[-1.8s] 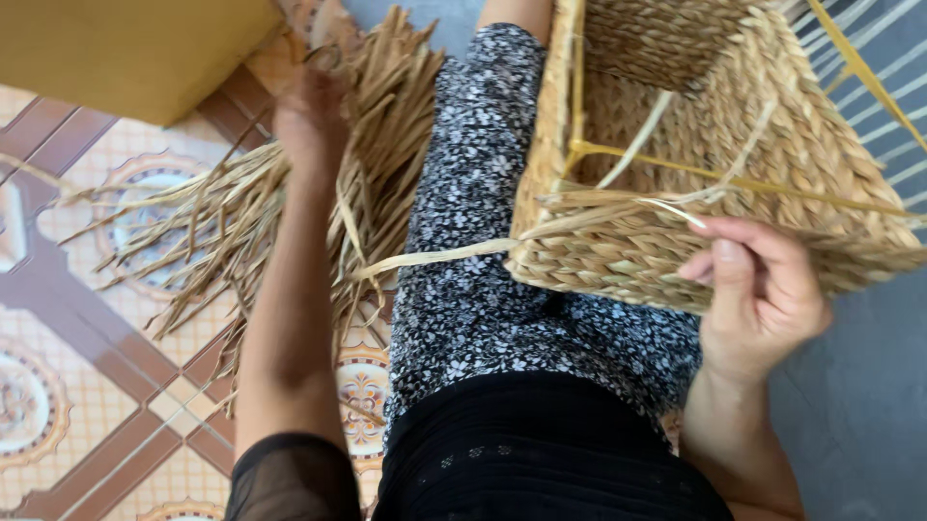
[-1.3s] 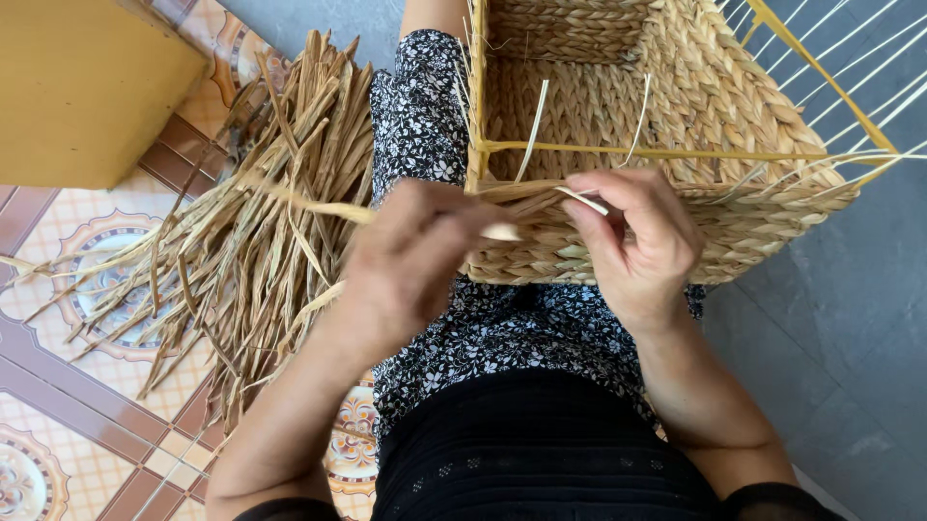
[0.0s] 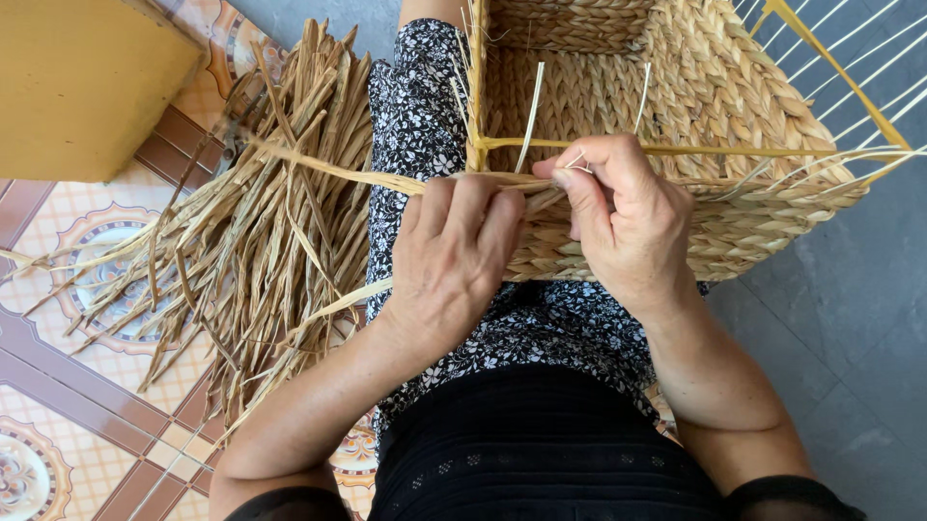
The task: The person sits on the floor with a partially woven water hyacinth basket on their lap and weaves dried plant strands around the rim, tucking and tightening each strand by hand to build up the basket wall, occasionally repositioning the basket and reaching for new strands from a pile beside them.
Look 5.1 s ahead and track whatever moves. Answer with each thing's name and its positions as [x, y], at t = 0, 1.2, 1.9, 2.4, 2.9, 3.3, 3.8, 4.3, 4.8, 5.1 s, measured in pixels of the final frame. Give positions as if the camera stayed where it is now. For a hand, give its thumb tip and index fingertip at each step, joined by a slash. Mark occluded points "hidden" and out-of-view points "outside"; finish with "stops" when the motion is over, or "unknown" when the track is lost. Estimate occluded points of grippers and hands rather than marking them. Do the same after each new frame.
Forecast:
woven water hyacinth basket with yellow frame: [637, 145] [647, 131] [645, 132] [647, 131] [647, 131] [647, 132] [656, 129] [656, 127] [643, 130] [641, 131]
dried water hyacinth strand: [369, 178] [336, 156] [324, 157] [350, 149] [332, 144] [356, 133] [334, 260] [442, 249] stops
dried water hyacinth strand: [348, 300] [371, 124] [431, 187] [366, 170] [330, 226] [371, 180] [376, 157] [395, 177] [476, 238] [515, 275]
left hand: [517, 222]/[515, 195] [515, 190]/[524, 164] [470, 205]/[427, 139] [497, 230]/[485, 184] [485, 202]/[481, 176] [509, 257]/[481, 248] [501, 226]/[492, 210] [490, 160]/[510, 145] [470, 142]/[481, 137] [459, 163]/[459, 140]
right hand: [564, 164]/[573, 165] [554, 167]/[558, 159] [534, 170]/[527, 161] [538, 165]/[546, 161] [505, 206]/[502, 160] [506, 173]/[509, 160] [521, 159]/[533, 152] [531, 192]/[517, 154] [524, 204]/[512, 171] [643, 207]/[634, 194]

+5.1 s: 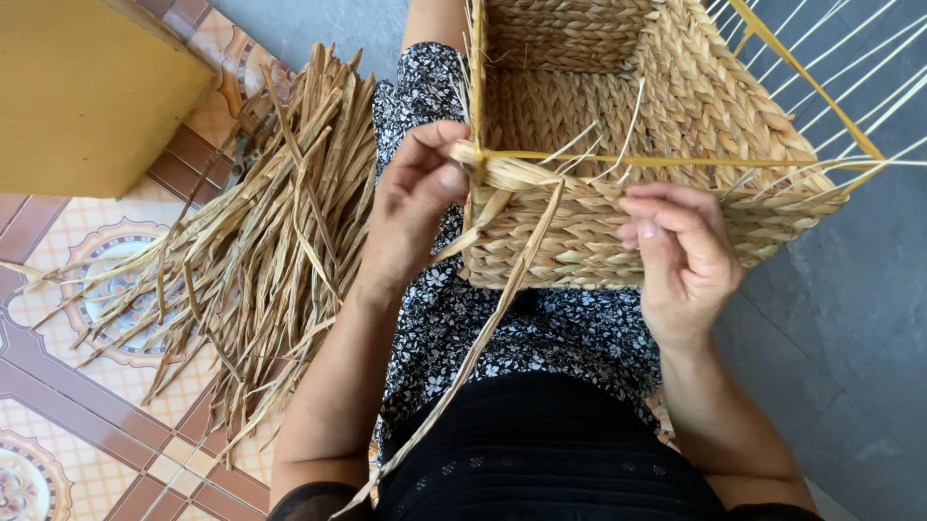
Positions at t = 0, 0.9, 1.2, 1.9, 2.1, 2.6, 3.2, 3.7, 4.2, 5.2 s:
woven water hyacinth basket with yellow frame: [634, 145] [627, 149] [634, 142] [640, 147] [645, 145] [644, 142] [690, 116] [575, 151] [529, 165] [499, 145]
dried water hyacinth strand: [452, 247] [452, 247] [452, 247] [461, 241] [316, 294] [451, 153] [529, 141] [689, 246] [642, 246] [680, 222]
dried water hyacinth strand: [514, 282] [562, 211] [364, 174] [370, 173] [372, 171] [326, 149] [494, 106] [589, 223] [572, 234] [599, 82]
left hand: [460, 177]/[459, 154] [429, 177]/[425, 163] [226, 132]/[268, 125] [455, 250]/[450, 234] [494, 235]/[472, 228] [485, 166]/[475, 160] [400, 45]/[417, 18] [363, 72]/[360, 59] [352, 169]/[311, 131] [609, 82]/[643, 128]
right hand: [638, 217]/[628, 204] [701, 219]/[690, 216] [717, 225]/[721, 221] [519, 190]/[515, 184] [530, 190]/[526, 182] [497, 182]/[510, 175] [700, 126]/[722, 137] [873, 167]/[896, 170] [772, 167]/[773, 148] [727, 142]/[743, 131]

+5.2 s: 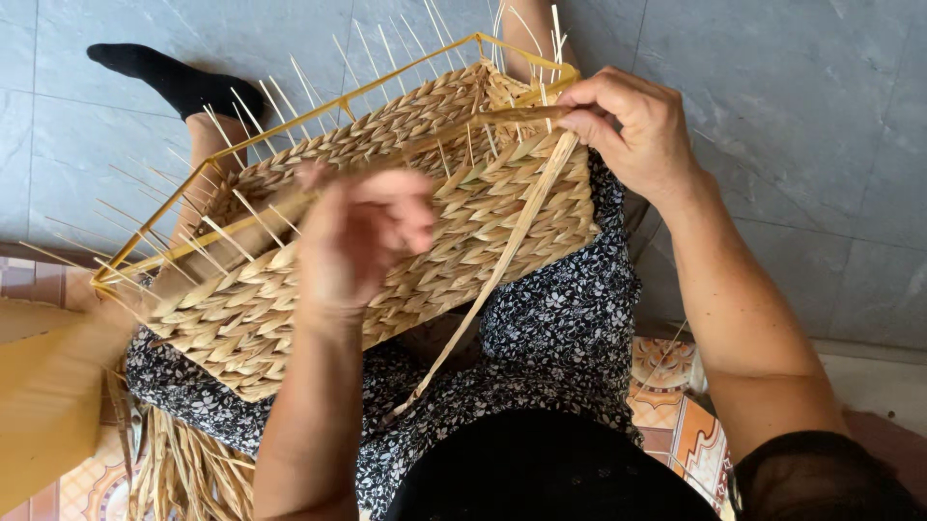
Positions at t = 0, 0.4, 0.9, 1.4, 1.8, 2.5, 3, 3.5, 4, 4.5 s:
dried water hyacinth strand: [500, 269] [499, 272] [498, 274] [560, 158] [383, 269] [385, 179] [381, 207] [477, 178] [497, 162] [487, 160]
dried water hyacinth strand: [384, 156] [533, 40] [496, 155] [416, 208] [400, 213] [505, 148] [535, 139] [329, 213] [373, 219] hidden
left hand: [362, 183]/[430, 191] [554, 134]/[548, 107] [482, 168]/[470, 157] [563, 181]/[533, 179] [519, 151]/[520, 133] [524, 180]/[515, 150] [540, 158]/[531, 140] [462, 185]/[438, 176] [489, 213]/[475, 179] [470, 161]/[462, 157]
right hand: [557, 111]/[562, 96] [571, 98]/[567, 88] [553, 119]/[551, 111] [547, 111]/[552, 108] [561, 95]/[557, 89] [531, 126]/[530, 111] [546, 113]/[538, 100] [529, 133]/[529, 125] [525, 116]/[531, 108] [515, 161]/[504, 137]

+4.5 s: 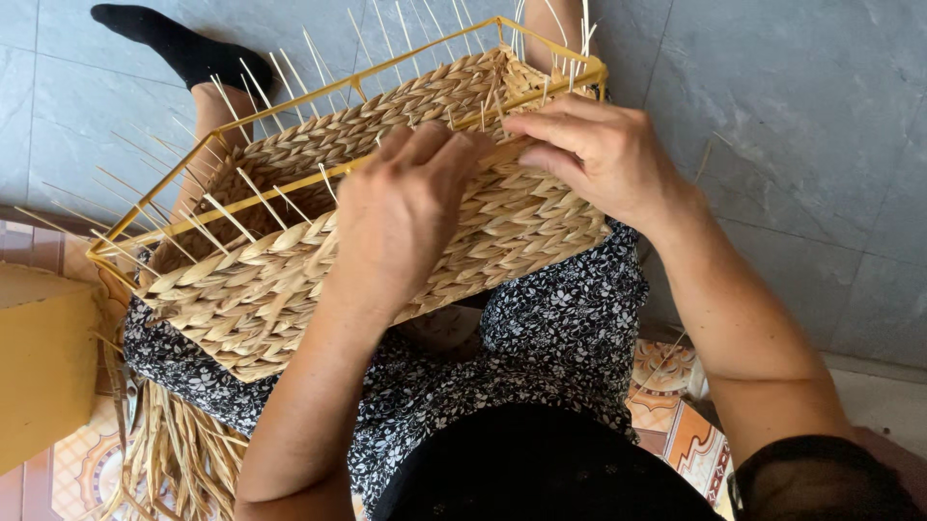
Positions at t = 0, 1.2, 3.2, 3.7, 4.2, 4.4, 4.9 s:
dried water hyacinth strand: [500, 151] [343, 227] [440, 201] stops
dried water hyacinth strand: hidden [486, 150] [420, 185] stops
long dried water hyacinth strand with a wide end: hidden hidden [187, 378] [179, 378] [154, 398] [261, 296] [289, 296]
left hand: [483, 151]/[474, 146] [465, 169]/[441, 152] [165, 325]/[156, 338] [167, 354]/[148, 362] [114, 354]/[111, 345] [252, 319]/[235, 299] [441, 283]/[440, 231]
right hand: [528, 154]/[519, 127] [525, 133]/[517, 124] unknown

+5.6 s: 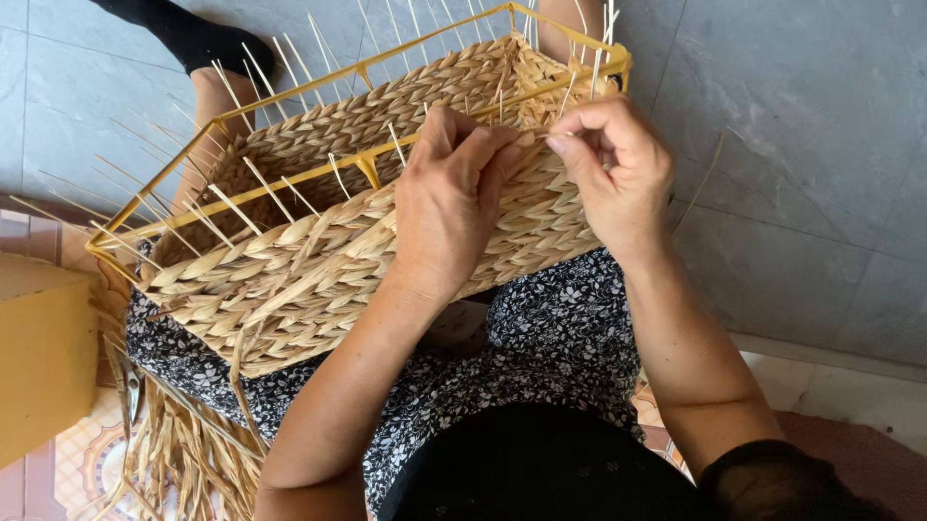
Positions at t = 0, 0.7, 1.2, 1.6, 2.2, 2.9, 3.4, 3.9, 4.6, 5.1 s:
dried water hyacinth strand: [311, 249] [296, 258] [308, 247] [315, 246] [319, 243] [320, 244] [336, 243] [333, 256] hidden hidden
dried water hyacinth strand: hidden hidden hidden hidden [287, 182] [312, 209] [360, 194] [341, 194] hidden hidden
long dried water hyacinth strand with a wide end: [355, 253] [354, 260] [343, 257] [343, 256] [344, 269] [356, 295] [357, 302] [324, 271] [340, 88] [448, 58]
left hand: [520, 149]/[511, 134] [531, 148]/[514, 140] [504, 166]/[498, 156] [497, 140]/[485, 142] [518, 196]/[496, 175] [469, 166]/[459, 146] [484, 211]/[456, 181] [476, 172]/[476, 158] [477, 179]/[455, 165] [489, 155]/[483, 152]
right hand: [556, 133]/[563, 131] [551, 147]/[561, 148] [542, 97]/[553, 99] [530, 152]/[519, 117] [518, 121]/[523, 117] [509, 125]/[497, 125] [508, 117]/[517, 114] [514, 116]/[516, 106] [493, 132]/[498, 123] [512, 119]/[509, 113]

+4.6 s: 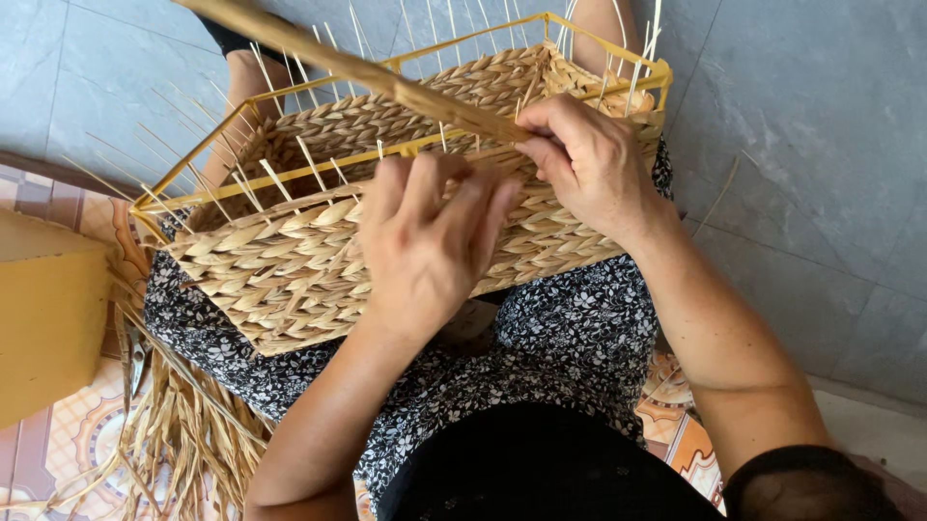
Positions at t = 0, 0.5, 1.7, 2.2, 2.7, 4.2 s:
long dried water hyacinth strand with a wide end: [377, 80] [483, 60] [342, 252] [379, 136] [473, 44] [333, 258]
left hand: [506, 178]/[488, 162] [517, 156]/[511, 153] [467, 153]/[464, 157] [468, 178]/[440, 160] [497, 151]/[492, 141] [476, 181]/[471, 173]
right hand: [520, 136]/[527, 127] [539, 125]/[537, 118] [548, 128]/[542, 127] [500, 147]/[509, 137] [522, 129]/[529, 116] [498, 137]/[505, 133]

